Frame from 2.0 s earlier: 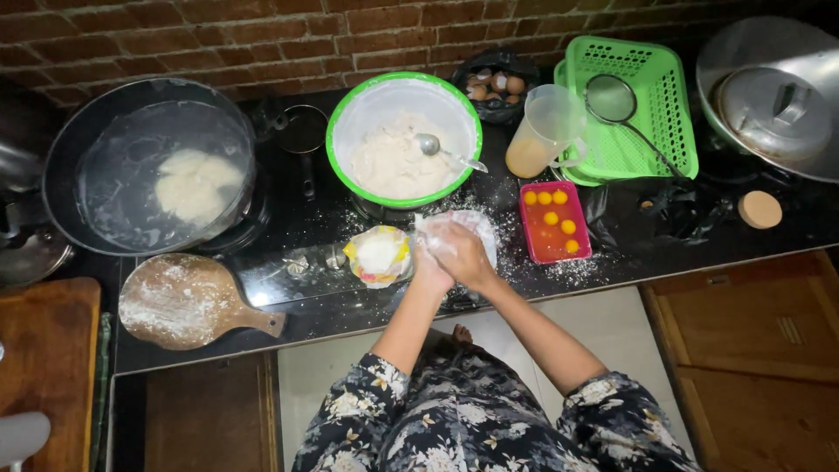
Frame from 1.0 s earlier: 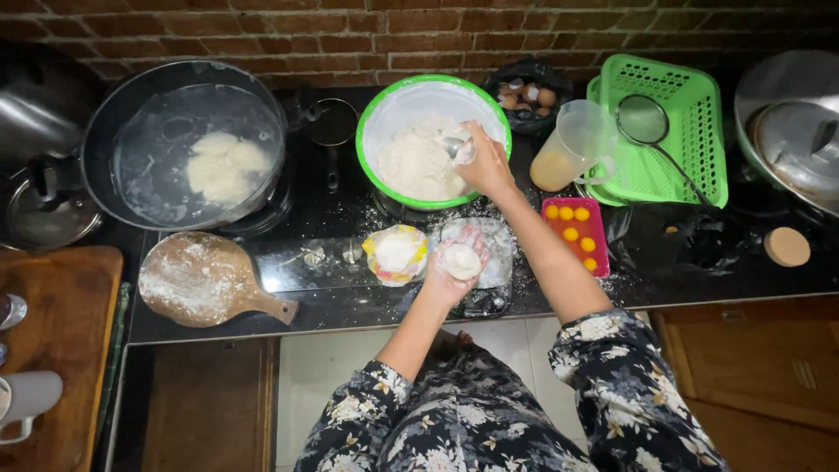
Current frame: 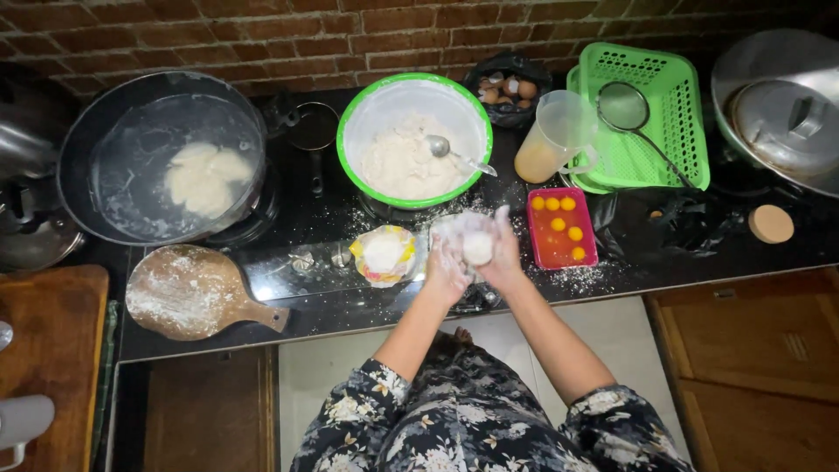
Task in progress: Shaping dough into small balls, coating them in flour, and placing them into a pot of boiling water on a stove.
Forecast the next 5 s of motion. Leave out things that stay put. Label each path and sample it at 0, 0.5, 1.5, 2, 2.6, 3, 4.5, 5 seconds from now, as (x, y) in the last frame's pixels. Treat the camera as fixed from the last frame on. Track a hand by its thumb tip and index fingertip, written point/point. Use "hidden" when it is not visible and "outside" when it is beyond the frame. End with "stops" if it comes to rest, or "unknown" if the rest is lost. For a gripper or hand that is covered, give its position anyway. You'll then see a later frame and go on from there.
white dough ball: (477, 248) (449, 248) (350, 248) (324, 254) (346, 252) (437, 246) (464, 245) (461, 246)
left hand: (436, 233)/(452, 234) (433, 227)/(442, 232) (324, 229)/(333, 204) (290, 236)/(301, 217) (323, 238)/(331, 218) (399, 232)/(414, 214) (439, 220)/(451, 213) (443, 220)/(454, 216)
right hand: (502, 207)/(467, 216) (494, 225)/(478, 213) (395, 253)/(390, 233) (386, 256)/(382, 253) (390, 244)/(383, 240) (462, 225)/(444, 227) (469, 242)/(464, 229) (460, 249)/(452, 231)

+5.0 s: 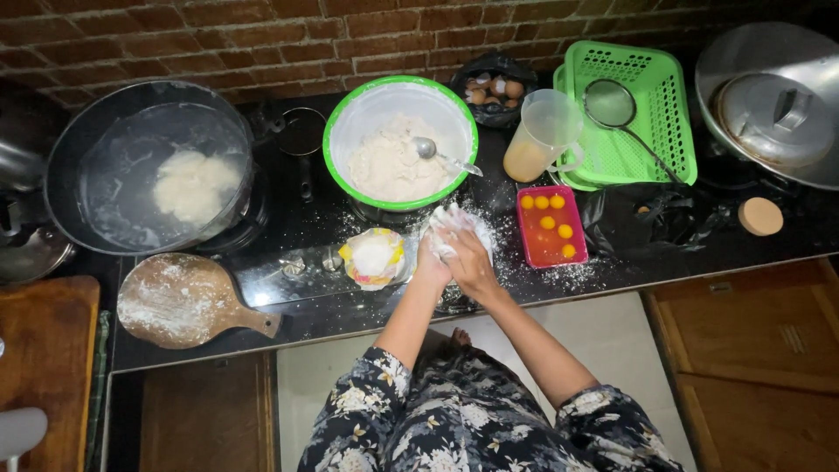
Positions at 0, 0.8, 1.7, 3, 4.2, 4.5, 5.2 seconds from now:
white dough ball: (443, 244) (442, 244) (449, 242) (443, 243) (442, 243) (438, 249) (329, 254)
left hand: (426, 218)/(437, 214) (432, 221)/(440, 219) (435, 221)/(446, 223) (431, 224)/(446, 225) (436, 223)/(452, 217) (424, 224)/(437, 210) (301, 231)/(315, 221)
right hand: (439, 246)/(432, 228) (440, 246)/(435, 232) (448, 244)/(448, 228) (443, 249)/(438, 231) (445, 235)/(433, 219) (469, 219)/(455, 202) (370, 260)/(369, 255)

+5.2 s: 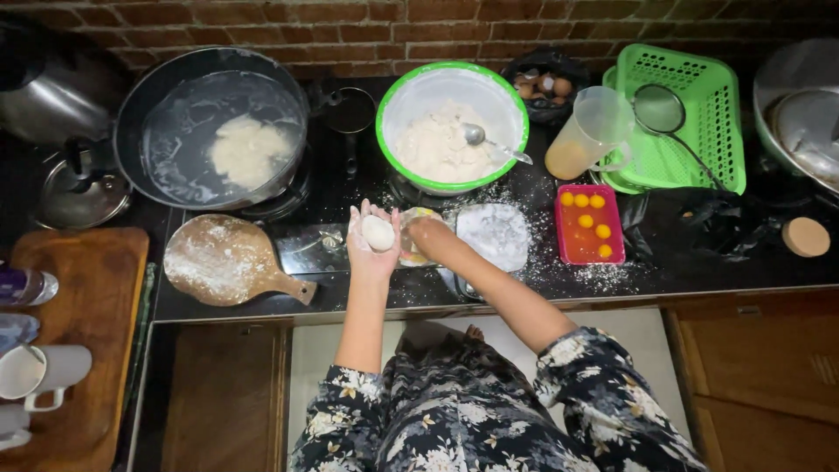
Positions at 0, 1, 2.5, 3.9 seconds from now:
white dough ball: (378, 233) (415, 227) (497, 235) (371, 236)
left hand: (354, 208)/(366, 200) (399, 208)/(407, 197) (478, 211)/(467, 195) (357, 222)/(363, 210)
right hand: (412, 245)/(411, 240) (446, 217)/(443, 206) (506, 207)/(484, 210) (410, 244)/(409, 236)

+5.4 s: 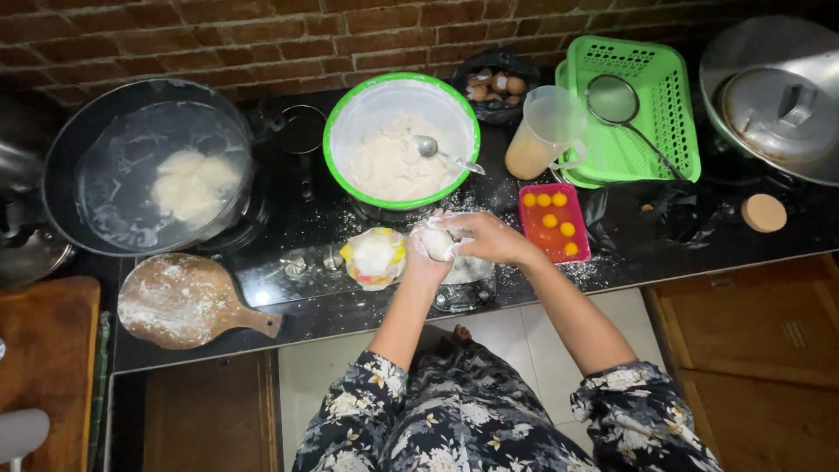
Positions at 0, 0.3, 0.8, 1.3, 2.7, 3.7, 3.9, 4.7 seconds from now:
left hand: (426, 221)/(439, 207) (443, 224)/(449, 212) (440, 221)/(451, 215) (434, 212)/(449, 207) (437, 229)/(452, 224) (439, 224)/(451, 223) (439, 229)/(449, 230) (443, 222)/(458, 221)
right hand: (450, 252)/(442, 227) (457, 244)/(442, 226) (452, 246)/(440, 234) (457, 234)/(450, 216) (458, 250)/(443, 235) (455, 254)/(447, 240) (455, 258)/(448, 243) (463, 250)/(451, 241)

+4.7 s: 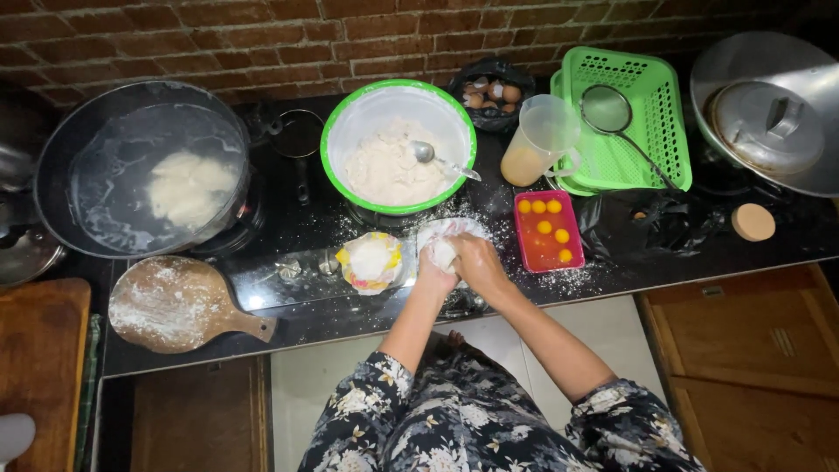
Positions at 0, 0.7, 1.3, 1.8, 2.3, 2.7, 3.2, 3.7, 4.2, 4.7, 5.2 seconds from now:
white dough ball: (443, 253) (440, 254) (446, 248) (444, 256) (441, 264) (401, 263) (315, 266) (326, 262) (380, 255) (435, 237) (434, 240)
left hand: (436, 230)/(451, 229) (435, 233)/(444, 235) (430, 231)/(440, 230) (434, 237)/(444, 233) (424, 244)/(435, 239) (390, 247)/(401, 240) (293, 261)/(300, 246) (308, 256)/(316, 240) (362, 237)/(375, 218) (413, 206)/(436, 192) (421, 216)/(441, 203)
right hand: (455, 258)/(444, 248) (449, 258)/(445, 252) (455, 258)/(446, 236) (454, 262)/(444, 248) (448, 267)/(436, 254) (407, 270)/(395, 255) (382, 266)/(373, 257) (377, 257)/(376, 261) (408, 232)/(404, 216) (446, 238)/(430, 216) (446, 247)/(433, 231)

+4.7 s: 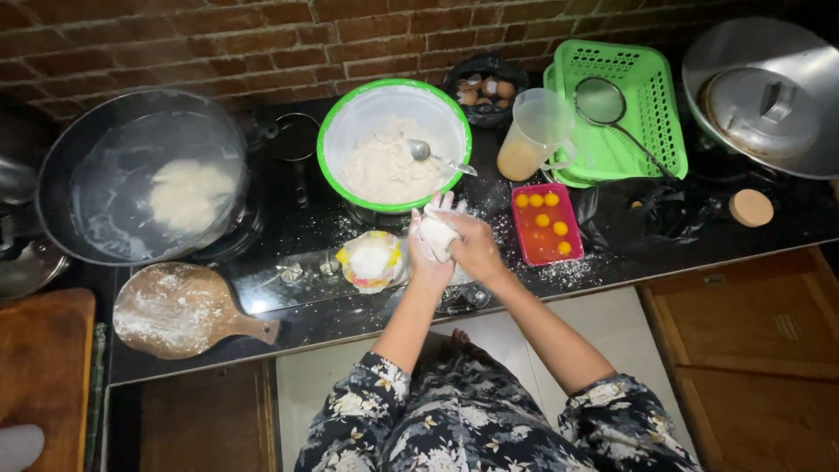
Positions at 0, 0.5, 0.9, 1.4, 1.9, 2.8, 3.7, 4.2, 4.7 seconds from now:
white dough ball: (438, 236) (437, 239) (436, 244) (445, 236) (445, 249) (446, 253) (451, 248) (450, 254) (451, 255)
left hand: (415, 206)/(437, 191) (423, 216)/(442, 202) (426, 229)/(443, 221) (421, 213)/(447, 213) (431, 215)/(451, 207) (430, 217)/(448, 210) (440, 218)/(457, 212) (438, 221)/(453, 216) (437, 223)/(450, 218)
right hand: (449, 236)/(433, 215) (449, 245)/(436, 230) (444, 246)/(440, 243) (459, 235)/(437, 217) (458, 253)/(447, 246) (452, 253)/(456, 259) (461, 251)/(453, 236) (456, 260)/(454, 244) (461, 259)/(457, 254)

